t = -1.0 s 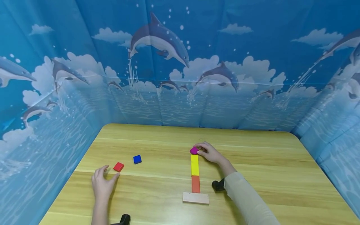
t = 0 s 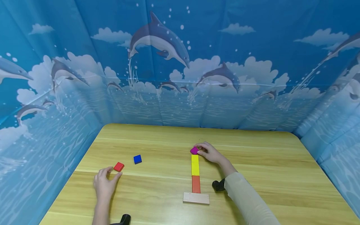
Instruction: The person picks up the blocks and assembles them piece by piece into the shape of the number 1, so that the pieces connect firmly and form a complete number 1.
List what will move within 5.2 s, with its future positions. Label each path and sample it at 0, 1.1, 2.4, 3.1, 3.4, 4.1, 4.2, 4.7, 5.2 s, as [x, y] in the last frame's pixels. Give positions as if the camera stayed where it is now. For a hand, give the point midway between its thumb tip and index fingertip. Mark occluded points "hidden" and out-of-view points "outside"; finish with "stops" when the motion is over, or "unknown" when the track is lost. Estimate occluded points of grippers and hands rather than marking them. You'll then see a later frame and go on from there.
small red square block: [119, 167] [118, 169] [164, 158] [179, 155] [183, 155] [187, 156] stops
left hand: [123, 170] [123, 171] [169, 161] [184, 157] [188, 157] [192, 158] stops

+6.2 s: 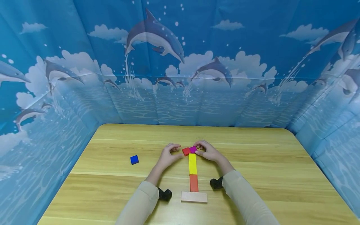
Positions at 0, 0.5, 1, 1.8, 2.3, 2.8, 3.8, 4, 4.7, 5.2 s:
small blue square block: [134, 160] [134, 160] [134, 160] [134, 160] [134, 160] [134, 159] [138, 156] [144, 155] [164, 153] [173, 153]
left hand: [188, 151] [173, 151] [153, 154] [139, 159] [140, 160] [139, 159] [143, 157] [149, 156] [169, 154] [178, 153]

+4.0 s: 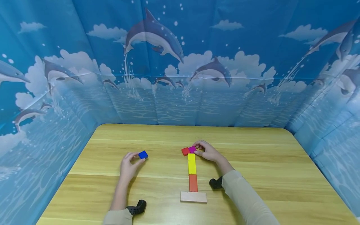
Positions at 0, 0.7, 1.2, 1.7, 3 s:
small blue square block: [143, 155] [164, 154] [173, 153] [179, 154] hidden
left hand: [148, 156] [168, 154] [178, 153] [183, 155] unknown

